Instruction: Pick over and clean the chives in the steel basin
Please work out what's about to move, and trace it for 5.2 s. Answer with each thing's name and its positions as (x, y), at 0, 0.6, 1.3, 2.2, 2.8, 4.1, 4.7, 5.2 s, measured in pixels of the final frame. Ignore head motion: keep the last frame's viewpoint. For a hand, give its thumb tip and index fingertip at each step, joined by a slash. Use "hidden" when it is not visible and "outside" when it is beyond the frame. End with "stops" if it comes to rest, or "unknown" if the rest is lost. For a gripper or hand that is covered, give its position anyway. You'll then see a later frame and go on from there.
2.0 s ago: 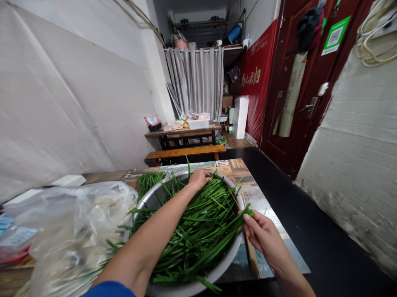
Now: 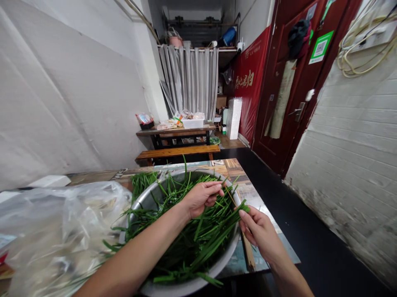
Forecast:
bunch of green chives: (223, 227) (224, 224) (226, 223) (223, 216) (186, 194) (258, 226) (221, 227) (222, 236)
thin bamboo skewer: (233, 199) (235, 201) (235, 199) hidden hidden (288, 189) (257, 201) (234, 210)
left hand: (224, 186)/(227, 187) (229, 195)/(232, 197) (207, 188)/(208, 186) (211, 186)/(214, 186) (188, 173)/(195, 170) (198, 188)/(203, 183) (159, 292)/(179, 271) (166, 247)/(175, 250)
right hand: (240, 209)/(245, 221) (241, 209)/(242, 217) (241, 209)/(242, 216) (241, 206)/(243, 220) (189, 172)/(191, 179) (279, 207)/(276, 219) (237, 216)/(235, 226) (238, 231)/(240, 238)

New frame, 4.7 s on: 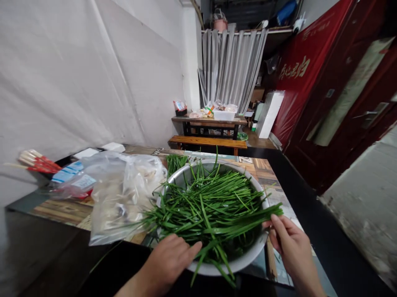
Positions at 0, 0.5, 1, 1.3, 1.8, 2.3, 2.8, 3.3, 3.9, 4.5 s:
bunch of green chives: (248, 223) (250, 232) (297, 246) (246, 226) (243, 227) (242, 229) (241, 227) (241, 226) (241, 226) (244, 223)
thin bamboo skewer: (301, 211) (267, 211) (265, 207) (264, 205) (262, 205) (255, 200) (255, 201) (255, 201) (257, 201) hidden
left hand: (186, 256)/(204, 246) (196, 223)/(203, 228) (215, 190)/(216, 190) (229, 196)/(225, 193) (240, 194)/(239, 195) (246, 185)/(248, 187) (249, 189)/(250, 189) (249, 188)/(250, 189) (250, 188)/(250, 188) (263, 210)/(262, 213)
right hand: (269, 218)/(264, 227) (270, 234)/(269, 241) (333, 243)/(324, 269) (270, 219)/(269, 235) (265, 217)/(263, 229) (260, 214)/(260, 225) (260, 214)/(260, 226) (261, 214)/(263, 230) (261, 214)/(266, 233) (265, 210)/(262, 203)

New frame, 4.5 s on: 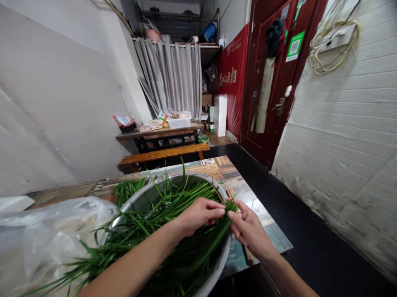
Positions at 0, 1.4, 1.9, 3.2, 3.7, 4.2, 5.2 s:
left hand: (227, 212)/(228, 214) (197, 194)/(198, 194) (197, 191)/(197, 190) (195, 190)/(197, 191) (213, 193)/(214, 195) (212, 194)/(213, 191) (215, 196)/(215, 195)
right hand: (229, 211)/(226, 204) (228, 222)/(226, 229) (227, 223)/(224, 225) (229, 224)/(224, 224) (228, 219)/(230, 229) (227, 220)/(226, 225) (229, 220)/(232, 232)

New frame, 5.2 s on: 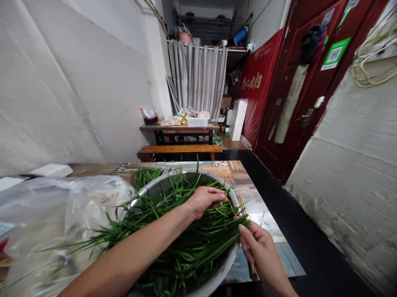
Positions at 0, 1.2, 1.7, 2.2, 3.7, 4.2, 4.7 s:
thin bamboo skewer: (233, 209) (251, 244) (240, 229) (231, 217) (230, 210) stops
left hand: (228, 197)/(227, 196) (239, 216)/(240, 215) (243, 218)/(238, 222) (244, 230)/(242, 239) (213, 192)/(214, 191) (213, 189)/(216, 189) (224, 194)/(223, 198)
right hand: (240, 224)/(241, 237) (242, 220)/(240, 214) (241, 230)/(244, 205) (246, 241)/(245, 214) (245, 234)/(246, 211) stops

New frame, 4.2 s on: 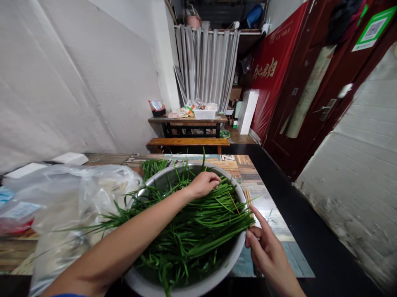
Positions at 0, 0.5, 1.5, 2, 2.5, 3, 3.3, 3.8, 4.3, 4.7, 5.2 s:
left hand: (219, 183)/(222, 184) (229, 189)/(228, 193) (234, 195)/(232, 201) (238, 210)/(240, 215) (217, 188)/(220, 188) (219, 190)/(220, 189) (217, 189)/(217, 189) (216, 183)/(217, 185) (218, 179)/(219, 184) (231, 193)/(232, 193) (230, 192)/(231, 192)

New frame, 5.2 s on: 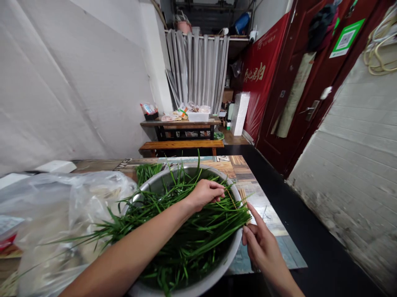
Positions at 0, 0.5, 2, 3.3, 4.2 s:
left hand: (225, 192)/(227, 191) (225, 192)/(227, 190) (235, 214)/(236, 211) (196, 193)/(199, 193) (218, 184)/(218, 187)
right hand: (246, 224)/(248, 204) (246, 226)/(249, 205) (246, 225)/(251, 202) (243, 231)/(241, 230) (244, 224)/(246, 241)

